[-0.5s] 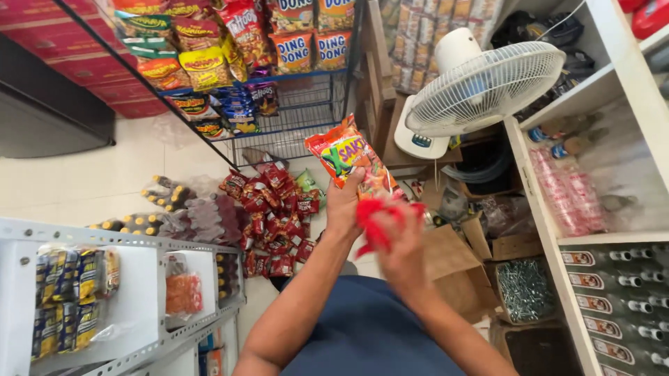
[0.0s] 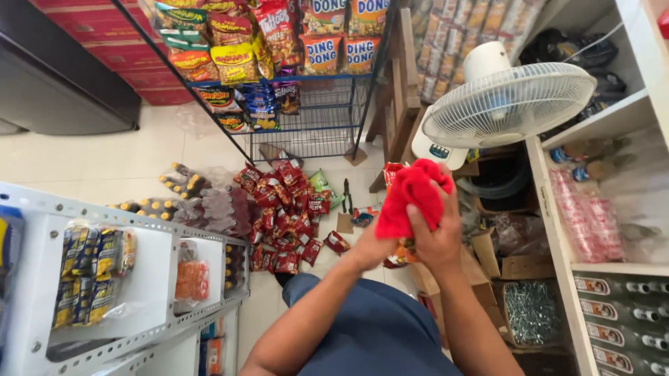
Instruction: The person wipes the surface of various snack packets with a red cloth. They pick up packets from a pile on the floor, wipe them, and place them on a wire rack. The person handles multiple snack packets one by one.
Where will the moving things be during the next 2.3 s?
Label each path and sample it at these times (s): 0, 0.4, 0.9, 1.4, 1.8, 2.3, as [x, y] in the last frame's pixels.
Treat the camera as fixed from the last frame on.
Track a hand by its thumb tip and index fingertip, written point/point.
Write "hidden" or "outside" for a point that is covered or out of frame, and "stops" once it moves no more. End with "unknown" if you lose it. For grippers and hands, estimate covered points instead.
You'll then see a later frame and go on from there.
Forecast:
orange snack packet: [397, 214] [387, 248] [383, 233] [380, 211] [379, 243] [346, 207]
red cloth: [413, 196] [430, 206] [439, 224] [392, 227] [409, 210] [377, 230]
left hand: [403, 217]/[409, 203] [384, 234]/[397, 229] [400, 237]/[390, 218] [392, 243]/[383, 227] [394, 249]/[384, 230] [348, 199]/[347, 197]
right hand: [409, 204]/[426, 179] [431, 204]/[447, 186] [447, 222]/[461, 202] [368, 240]/[370, 222] [395, 202]/[399, 189] [364, 243]/[373, 220]

